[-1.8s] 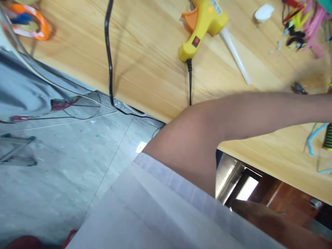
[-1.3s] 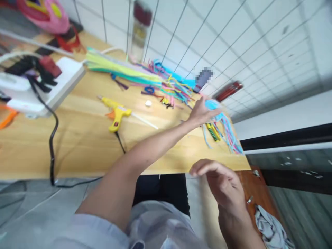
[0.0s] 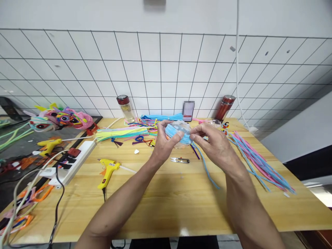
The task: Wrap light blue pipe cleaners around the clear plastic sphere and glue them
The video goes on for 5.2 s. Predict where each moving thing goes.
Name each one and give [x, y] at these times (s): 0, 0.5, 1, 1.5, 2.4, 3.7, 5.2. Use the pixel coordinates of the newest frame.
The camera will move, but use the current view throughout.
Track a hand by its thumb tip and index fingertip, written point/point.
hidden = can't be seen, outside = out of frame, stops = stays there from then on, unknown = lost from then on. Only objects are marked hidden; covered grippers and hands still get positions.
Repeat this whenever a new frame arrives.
clear plastic sphere with blue wrapping: [179, 133] [178, 132] [179, 134] [177, 134] [181, 136] [180, 135] outside
left hand: [182, 132]/[171, 124] [171, 123]/[168, 124] [170, 122]/[168, 122] [178, 128]/[173, 122] [177, 129]/[177, 123] [176, 128]/[176, 122] unknown
right hand: [192, 134]/[191, 136] [177, 145]/[180, 120] [178, 145]/[180, 122] [184, 141]/[185, 126] [196, 137]/[192, 141] [178, 151]/[180, 124] outside

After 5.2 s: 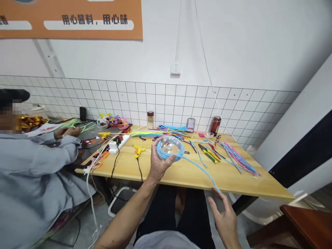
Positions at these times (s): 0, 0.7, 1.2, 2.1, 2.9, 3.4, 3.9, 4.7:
clear plastic sphere with blue wrapping: [170, 148] [166, 174] [183, 156] [183, 158] [190, 127] [187, 124] [185, 122] [183, 121]
long light blue pipe cleaner: [200, 168] [202, 188] [236, 175] [230, 179] [229, 137] [224, 127] [220, 122] [215, 126]
left hand: [175, 155]/[162, 139] [165, 171]/[161, 165] [183, 154]/[179, 151] [183, 154]/[182, 154] [193, 126]/[187, 123] [189, 121]/[186, 120] [186, 120]/[181, 118] [186, 120]/[179, 117]
right hand: [210, 197]/[212, 190] [185, 222]/[180, 218] [192, 157]/[191, 156] [188, 164]/[185, 158] [199, 129]/[197, 128] [194, 124]/[192, 125] [190, 122]/[189, 122] [189, 123]/[187, 122]

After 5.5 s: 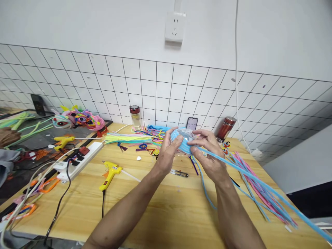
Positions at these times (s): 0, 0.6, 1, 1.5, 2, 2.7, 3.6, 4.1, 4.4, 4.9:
long light blue pipe cleaner: [265, 185] [264, 181] [264, 185] [261, 187] [256, 182] [256, 181] [246, 174] [245, 173] [221, 186] [235, 184]
left hand: [183, 134]/[179, 130] [181, 135]/[176, 130] [183, 135]/[178, 131] [184, 135]/[178, 131] [187, 140]/[177, 128] [188, 144]/[177, 126] [178, 135]/[177, 130] [184, 138]/[178, 129] [182, 135]/[178, 130] [187, 141]/[178, 128]
right hand: [192, 146]/[187, 145] [194, 145]/[190, 145] [193, 146]/[188, 147] [192, 145]/[187, 146] [191, 143]/[187, 143] [192, 142]/[188, 142] [191, 144]/[186, 144] [189, 146]/[187, 144] [181, 156]/[184, 142] [182, 150]/[187, 139]

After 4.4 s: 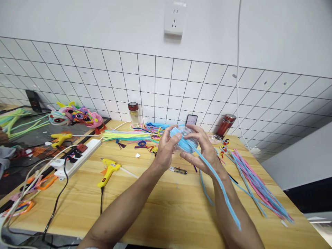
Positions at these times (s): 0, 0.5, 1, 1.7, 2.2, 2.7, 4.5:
long light blue pipe cleaner: [220, 183] [234, 181] [228, 187] [237, 164] [230, 170] [228, 171] [226, 157]
left hand: [181, 132]/[177, 127] [186, 138]/[178, 125] [183, 134]/[177, 128] [180, 133]/[176, 127] [180, 130]/[177, 128] [181, 132]/[177, 124] [181, 133]/[175, 128]
right hand: [180, 153]/[183, 139] [181, 147]/[186, 136] [176, 149]/[182, 136] [190, 141]/[188, 142] [184, 153]/[186, 141] [181, 150]/[188, 136] [193, 142]/[190, 142]

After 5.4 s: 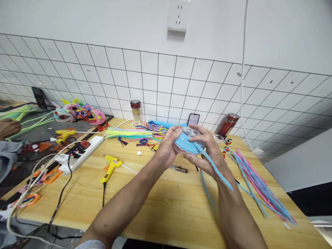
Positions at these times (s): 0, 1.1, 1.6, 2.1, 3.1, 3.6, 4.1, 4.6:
long light blue pipe cleaner: [216, 169] [214, 166] [224, 152] [222, 154] [212, 162] [207, 159] [216, 149] [211, 152]
right hand: [182, 154]/[187, 140] [182, 150]/[186, 138] [201, 143]/[199, 142] [199, 145]/[195, 143] [184, 153]/[188, 139] [182, 156]/[187, 138] [200, 144]/[198, 144] [198, 155]/[192, 143]

